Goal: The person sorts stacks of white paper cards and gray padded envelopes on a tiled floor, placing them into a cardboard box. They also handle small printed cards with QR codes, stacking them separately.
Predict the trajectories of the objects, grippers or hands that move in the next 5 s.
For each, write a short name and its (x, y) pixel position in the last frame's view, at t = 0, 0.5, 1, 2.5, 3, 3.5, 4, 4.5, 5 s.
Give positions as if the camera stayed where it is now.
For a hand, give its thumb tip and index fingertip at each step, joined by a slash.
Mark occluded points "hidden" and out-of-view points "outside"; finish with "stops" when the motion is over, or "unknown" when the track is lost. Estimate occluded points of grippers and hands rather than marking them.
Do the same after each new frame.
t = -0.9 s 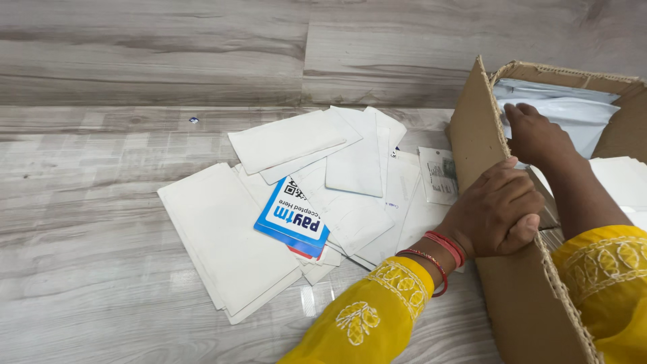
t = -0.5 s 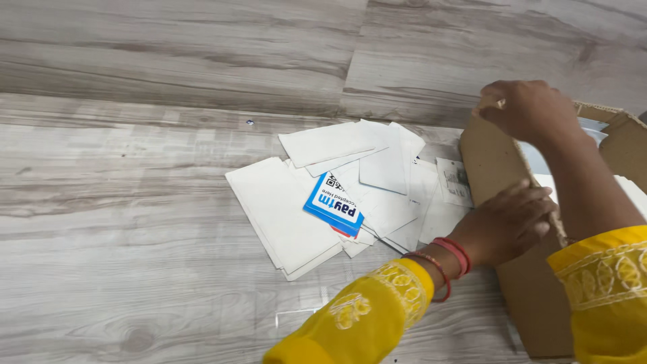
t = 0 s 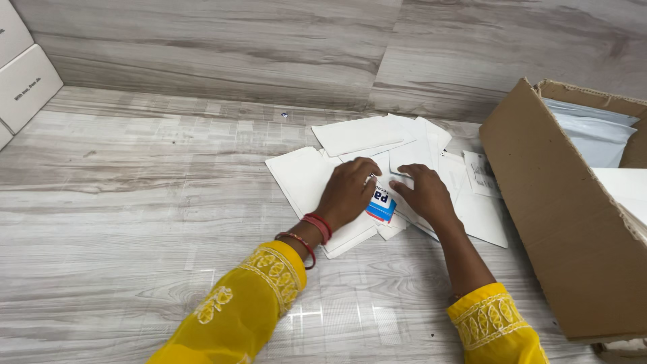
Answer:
stack of red Airtel QR cards: (313, 192) (318, 204) (324, 196) (360, 145) (370, 155) (345, 173) (361, 147) (362, 195) (361, 217)
left hand: (372, 180)/(375, 175) (324, 155)/(325, 152) (314, 151)/(314, 147) (333, 160)/(314, 132) (330, 151)/(322, 136) (326, 155)/(317, 145) (293, 140)/(309, 139) (323, 146)/(324, 151) (364, 208)/(366, 192)
right hand: (391, 185)/(400, 171) (315, 247)/(327, 205) (320, 244)/(337, 205) (373, 186)/(383, 162) (385, 180)/(382, 179) (345, 206)/(352, 200) (413, 176)/(415, 170) (415, 178)/(410, 170) (401, 174)/(405, 162)

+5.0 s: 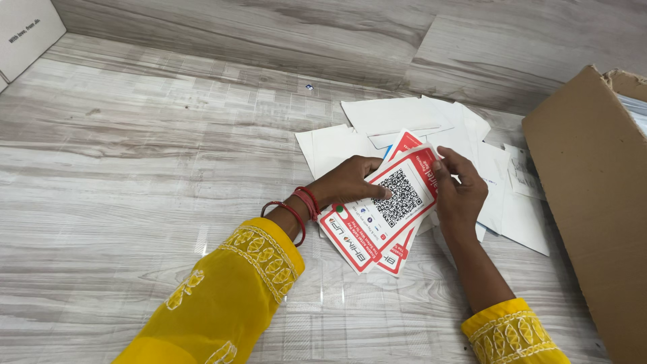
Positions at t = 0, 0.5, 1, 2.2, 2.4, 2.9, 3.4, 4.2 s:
stack of red Airtel QR cards: (384, 205) (325, 111) (316, 110) (354, 133) (378, 146) (350, 132) (333, 122) (326, 119)
red Airtel QR card with white back: hidden (348, 203) (365, 170) (416, 138) (415, 130) hidden hidden hidden
white-backed QR card: hidden hidden hidden (359, 222) (359, 222) (359, 222) (359, 222) (397, 167)
left hand: (390, 196)/(392, 179) (313, 107)/(319, 98) (303, 102)/(312, 100) (334, 118)/(342, 117) (350, 133)/(360, 132) (328, 123)/(335, 119) (313, 115)/(322, 113) (304, 112)/(311, 110)
right hand: (435, 162)/(440, 149) (326, 232)/(349, 198) (371, 191)/(386, 177) (424, 169)/(427, 159) (411, 172)/(407, 160) (356, 217)/(376, 187) (344, 245)/(364, 183) (410, 187)/(418, 164)

